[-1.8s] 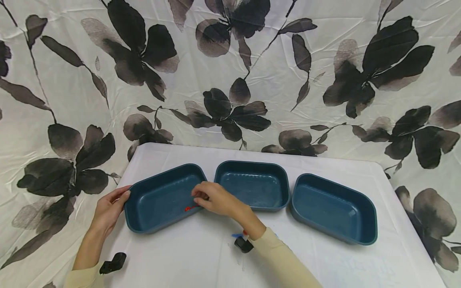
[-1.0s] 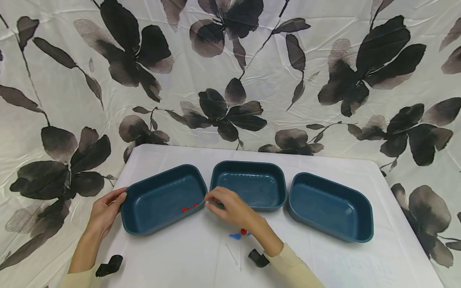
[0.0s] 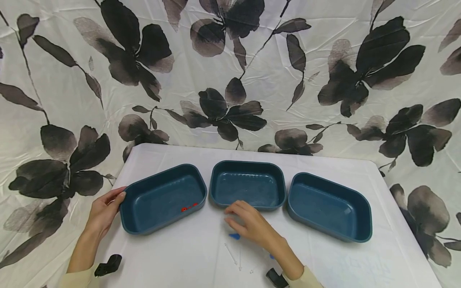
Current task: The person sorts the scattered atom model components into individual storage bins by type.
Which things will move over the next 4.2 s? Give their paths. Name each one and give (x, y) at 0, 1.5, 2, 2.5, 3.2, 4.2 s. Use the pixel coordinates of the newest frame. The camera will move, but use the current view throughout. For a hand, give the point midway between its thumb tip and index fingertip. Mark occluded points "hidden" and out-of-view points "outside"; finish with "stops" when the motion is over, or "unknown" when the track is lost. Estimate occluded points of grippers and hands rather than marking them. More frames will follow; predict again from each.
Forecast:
small red atom ball: hidden (240, 228) (232, 219) (223, 211) (209, 197) (186, 192)
right hand: (219, 216) (230, 229) (223, 220) (214, 213) (200, 200) (177, 194)

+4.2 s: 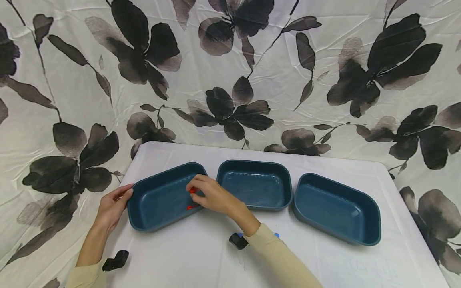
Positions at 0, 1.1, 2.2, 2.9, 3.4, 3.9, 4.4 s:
small red atom ball: (192, 190) (183, 198) hidden (183, 212) stops
right hand: (183, 193) (176, 199) (177, 206) (182, 201) (188, 197) (196, 197) (209, 199)

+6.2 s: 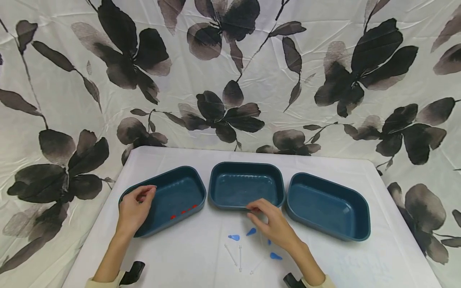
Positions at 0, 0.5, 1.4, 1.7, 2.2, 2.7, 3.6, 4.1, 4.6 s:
blue teardrop orbital piece: (269, 242) (269, 242) (269, 242) (269, 242) (269, 242) (269, 236) (265, 235) (266, 226) (265, 213)
left hand: (149, 187) (167, 191) (194, 200) (201, 203) (210, 206) (213, 205) stops
right hand: (241, 212) (251, 216) (262, 226) (263, 230) (264, 232) (262, 235) (261, 235) (262, 226) (259, 213)

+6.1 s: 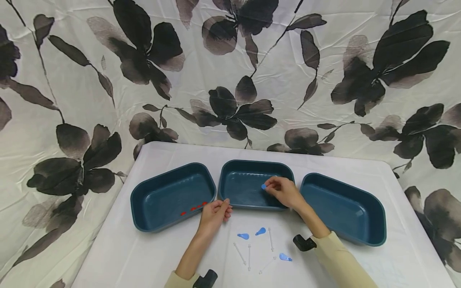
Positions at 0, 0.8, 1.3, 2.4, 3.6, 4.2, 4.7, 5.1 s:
right hand: (259, 187) (254, 190) (257, 188) (263, 196) (252, 225) (250, 230) stops

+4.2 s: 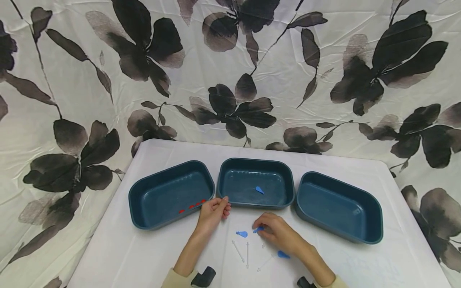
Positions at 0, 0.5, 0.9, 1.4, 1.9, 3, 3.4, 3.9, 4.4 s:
blue teardrop orbital piece: (258, 230) (255, 231) (254, 230) (253, 224) (255, 206) (252, 193) stops
right hand: (249, 228) (247, 229) (246, 228) (247, 222) (248, 206) (245, 193) stops

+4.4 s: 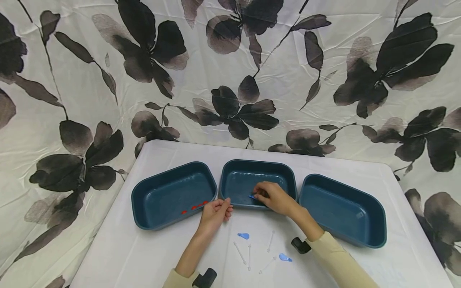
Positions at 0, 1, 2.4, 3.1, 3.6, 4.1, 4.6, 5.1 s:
blue teardrop orbital piece: (244, 235) (244, 235) (243, 233) (242, 229) (245, 216) (250, 201) (254, 189) (255, 185)
right hand: (247, 194) (246, 206) (234, 232) (236, 228) (238, 216) (242, 201) (246, 189) (247, 182)

